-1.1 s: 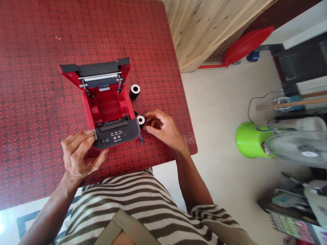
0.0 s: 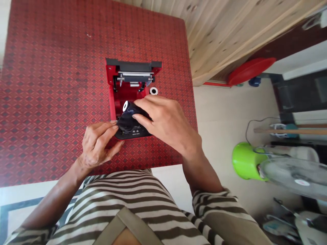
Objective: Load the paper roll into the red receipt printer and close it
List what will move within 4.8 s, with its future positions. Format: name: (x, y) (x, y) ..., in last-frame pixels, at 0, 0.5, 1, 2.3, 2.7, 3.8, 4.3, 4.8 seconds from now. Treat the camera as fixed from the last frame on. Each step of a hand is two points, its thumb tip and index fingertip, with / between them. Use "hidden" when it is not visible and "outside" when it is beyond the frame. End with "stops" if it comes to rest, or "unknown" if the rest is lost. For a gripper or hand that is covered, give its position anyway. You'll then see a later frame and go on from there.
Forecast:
hinged black and red receipt printer lid: (134, 71) (134, 71) (134, 71) (134, 71) (134, 71) (135, 94) (135, 94) (134, 69)
black paper roll with white ends: (133, 110) (128, 104) (128, 109) (131, 109) (130, 108) hidden hidden hidden
left hand: (122, 141)/(118, 128) (121, 140)/(118, 129) (121, 140)/(119, 128) (122, 141)/(117, 128) (123, 144)/(117, 130) (133, 140)/(139, 112) (136, 142)/(139, 113) (121, 143)/(120, 133)
right hand: (136, 113)/(132, 109) (134, 105)/(128, 105) (132, 104)/(128, 107) (135, 107)/(131, 111) (138, 112)/(133, 117) (142, 138)/(132, 134) (147, 137)/(137, 131) (158, 121)/(154, 122)

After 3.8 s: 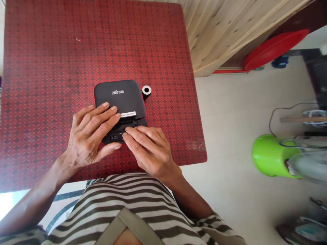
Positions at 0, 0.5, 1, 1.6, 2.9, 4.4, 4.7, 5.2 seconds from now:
hinged black and red receipt printer lid: (119, 99) (119, 99) (113, 74) stops
black paper roll with white ends: hidden hidden hidden hidden (115, 105) (148, 118) stops
black paper roll with white ends: (146, 92) (146, 92) (146, 92) (146, 92) (146, 92) (146, 92) (146, 92) (133, 111)
left hand: (121, 146)/(123, 117) (125, 147)/(124, 119) (112, 149)/(108, 140) (115, 146)/(103, 132) stops
right hand: (130, 144)/(119, 140) (134, 142)/(121, 138) (153, 122)/(150, 123) (154, 121)/(150, 123) (119, 105)/(114, 104) (153, 127)/(149, 113) (146, 102)/(145, 87) (139, 120)/(125, 105)

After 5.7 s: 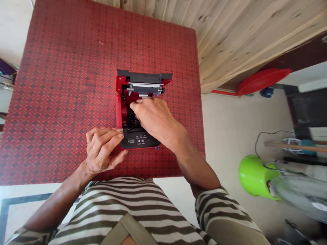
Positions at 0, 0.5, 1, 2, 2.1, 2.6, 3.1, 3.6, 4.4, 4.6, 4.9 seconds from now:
hinged black and red receipt printer lid: (144, 81) (144, 81) (144, 81) (144, 105) (143, 105) (143, 81) stops
left hand: (125, 148)/(123, 136) (126, 149)/(123, 137) (124, 121)/(130, 95) (140, 155)/(146, 125) (140, 154)/(146, 125) (126, 151)/(124, 139) (122, 144)/(122, 141) (123, 144)/(121, 137) (123, 145)/(121, 138) (123, 145)/(121, 139) (127, 146)/(123, 138)
right hand: (138, 109)/(133, 113) (142, 127)/(130, 122) (143, 131)/(142, 130) (146, 138)/(144, 138) (144, 139)/(144, 140) (166, 107)/(164, 115) (165, 107)/(163, 115) (165, 108)/(163, 115) (147, 114)/(142, 113) (134, 106)/(130, 107) (134, 103)/(126, 103)

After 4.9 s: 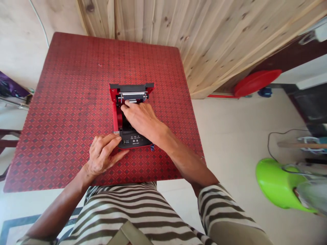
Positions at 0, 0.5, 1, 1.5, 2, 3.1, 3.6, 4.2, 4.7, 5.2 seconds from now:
black paper roll with white ends: (156, 128) (156, 128) (156, 128) (156, 128) (156, 128) (133, 118) (129, 117) stops
black paper roll with white ends: (125, 116) (125, 116) (126, 118) (167, 95) (152, 102) stops
right hand: (129, 110)/(124, 111) (129, 113)/(125, 113) (130, 114)/(124, 115) (157, 105)/(161, 94) (144, 104)/(150, 102) (139, 118)/(134, 119) (134, 115)/(127, 114) (133, 117)/(130, 120) (132, 127)/(134, 133) (135, 123)/(132, 128)

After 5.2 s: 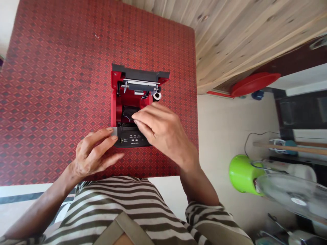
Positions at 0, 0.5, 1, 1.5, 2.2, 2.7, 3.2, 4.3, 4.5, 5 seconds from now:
hinged black and red receipt printer lid: (140, 78) (140, 78) (137, 103) (137, 104) (139, 77) stops
black paper roll with white ends: (131, 113) (133, 116) hidden hidden hidden hidden (133, 113) (154, 115) (198, 127) (156, 128)
left hand: (120, 152)/(116, 139) (138, 90)/(134, 36) (128, 152)/(136, 121) (129, 152)/(132, 124) (120, 143)/(119, 137) (122, 144)/(118, 134) (121, 144)/(118, 137) (118, 144)/(115, 137) stops
right hand: (135, 119)/(132, 123) (136, 132)/(131, 130) (134, 138)/(130, 132) (167, 121)/(163, 113) (160, 115)/(159, 113) (160, 116)/(160, 113) (161, 117)/(155, 115) (152, 122)/(150, 112) (185, 135)/(192, 123) (154, 135)/(153, 125)

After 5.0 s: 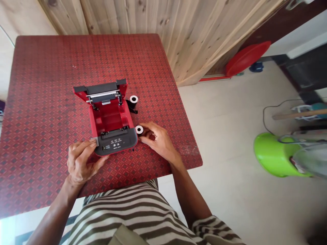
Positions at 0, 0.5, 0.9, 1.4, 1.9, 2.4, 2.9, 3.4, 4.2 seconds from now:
hinged black and red receipt printer lid: (101, 92) (101, 92) (101, 92) (101, 92) (101, 92) (101, 92) (110, 104) (112, 113) (113, 114)
black paper roll with white ends: (133, 101) (133, 101) (116, 131) (105, 122) (100, 120) (103, 120) hidden hidden hidden
left hand: (107, 151)/(96, 145) (108, 151)/(96, 144) (109, 153)/(97, 145) (109, 154)/(96, 145) (109, 154)/(96, 145) (97, 146)/(83, 130) (102, 125)/(104, 100) (124, 156)/(114, 128) (112, 153)/(103, 147)
right hand: (141, 137)/(138, 128) (131, 106)/(128, 99) (130, 138)/(118, 127) (115, 119)/(113, 121) (116, 121)/(104, 123) (114, 134)/(111, 137) (121, 139)/(114, 139) (123, 141)/(117, 140) (138, 112)/(135, 113)

